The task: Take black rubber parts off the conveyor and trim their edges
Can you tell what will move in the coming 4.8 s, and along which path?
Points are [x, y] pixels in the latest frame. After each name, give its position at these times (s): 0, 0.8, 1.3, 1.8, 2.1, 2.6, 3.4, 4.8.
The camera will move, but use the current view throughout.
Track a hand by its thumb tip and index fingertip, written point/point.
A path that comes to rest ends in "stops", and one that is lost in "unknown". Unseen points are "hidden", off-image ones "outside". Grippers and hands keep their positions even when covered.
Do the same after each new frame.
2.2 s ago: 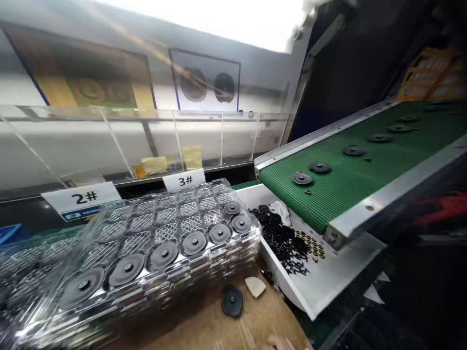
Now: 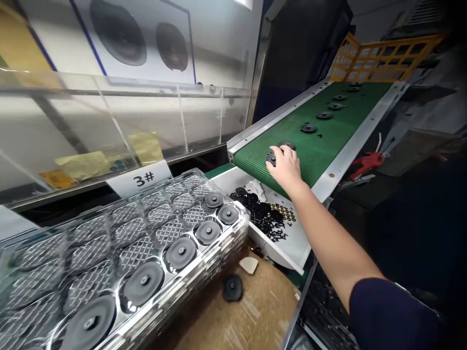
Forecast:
black rubber diaphragm: [272, 158] outside outside outside outside outside outside outside
right hand: [266, 162]/[269, 150] outside unknown

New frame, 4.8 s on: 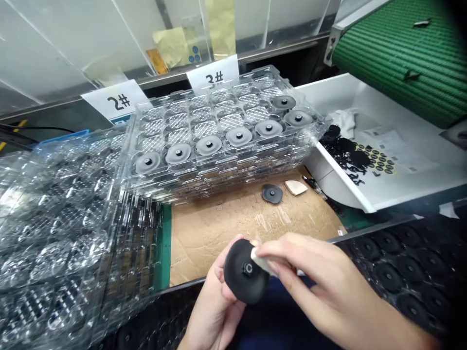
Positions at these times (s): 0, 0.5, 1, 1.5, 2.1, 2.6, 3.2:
black rubber diaphragm: [247, 270] [254, 293] [223, 250] [208, 244] [208, 236] [223, 255] [224, 242]
white wedge-shaped sponge: [261, 260] [228, 255] [250, 230] [236, 243] [187, 262] [242, 260] [243, 248]
left hand: [237, 272]/[234, 233] [250, 288]/[265, 258] [205, 255]/[221, 232] [196, 249]/[200, 227] [208, 257]/[208, 232] [212, 272]/[215, 231] [214, 253]/[214, 226]
right hand: [269, 273]/[249, 268] [247, 246]/[234, 255] [252, 234]/[246, 222] [236, 238]/[230, 236] [205, 260]/[189, 252] [249, 268]/[231, 262] [253, 239]/[240, 233]

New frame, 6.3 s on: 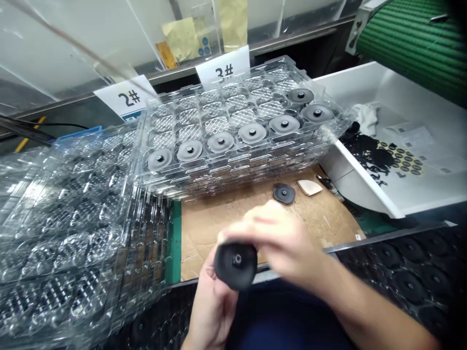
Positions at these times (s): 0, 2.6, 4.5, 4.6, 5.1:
black rubber diaphragm: [236, 262] [274, 270] [233, 285] [239, 284] [240, 265]
white wedge-shaped sponge: [225, 238] hidden [255, 247] [255, 246] [258, 240]
left hand: [227, 268]/[221, 232] [267, 263]/[262, 232] [225, 294]/[231, 252] [231, 290]/[237, 250] unknown
right hand: [249, 241]/[228, 242] [300, 270]/[272, 262] [262, 244]/[251, 243] [266, 248]/[257, 249] [265, 259]/[245, 264]

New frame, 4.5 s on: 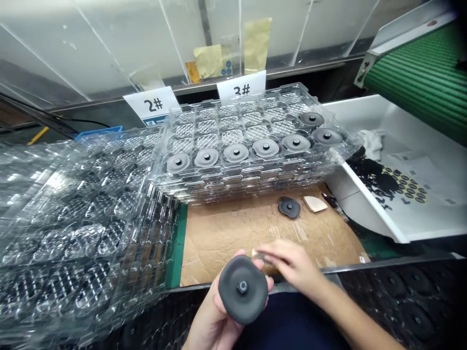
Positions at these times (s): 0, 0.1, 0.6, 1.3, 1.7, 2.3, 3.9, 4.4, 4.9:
black rubber diaphragm: [243, 289] [248, 288] [248, 271] [248, 253] [243, 240] [235, 254] outside outside hidden
white wedge-shaped sponge: [259, 257] [260, 255] [262, 250] [266, 242] [233, 260] [260, 238] stops
right hand: [267, 254]/[256, 252] [270, 259]/[261, 259] [277, 265]/[257, 268] [271, 237]/[261, 235] [252, 259]/[235, 248] [266, 237]/[260, 227] unknown

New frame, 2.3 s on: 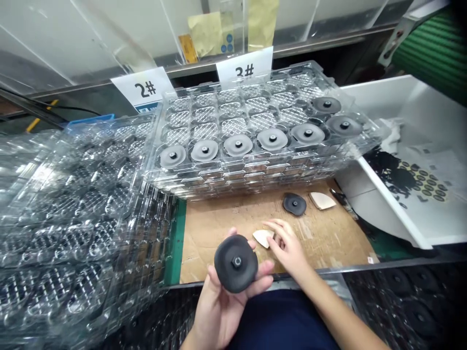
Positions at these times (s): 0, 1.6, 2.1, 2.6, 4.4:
black rubber diaphragm: [236, 263] outside outside hidden hidden
left hand: [214, 266]/[232, 235] outside outside [223, 307]/[237, 313] [248, 262]/[250, 238]

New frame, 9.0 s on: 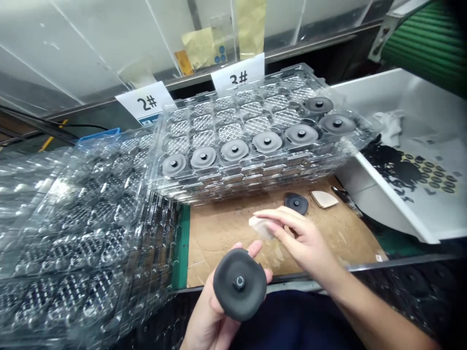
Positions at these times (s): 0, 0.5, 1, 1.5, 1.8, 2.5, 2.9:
black rubber diaphragm: [239, 284] [246, 273] [242, 294] [225, 286] [232, 285] [253, 269] [257, 278]
white wedge-shaped sponge: [262, 227] [281, 243] [284, 260] [288, 280] [240, 329] [248, 292] [270, 252]
left hand: [234, 296]/[236, 250] [230, 286]/[247, 245] [239, 280]/[250, 255] [219, 317]/[219, 249] [239, 302]/[233, 254] [257, 284]/[261, 250] [235, 287]/[253, 251]
right hand: [269, 224]/[254, 218] [282, 251]/[266, 236] [246, 307]/[220, 306] [295, 280]/[277, 266] [245, 322]/[221, 318] [266, 288]/[244, 288] [276, 249]/[267, 240]

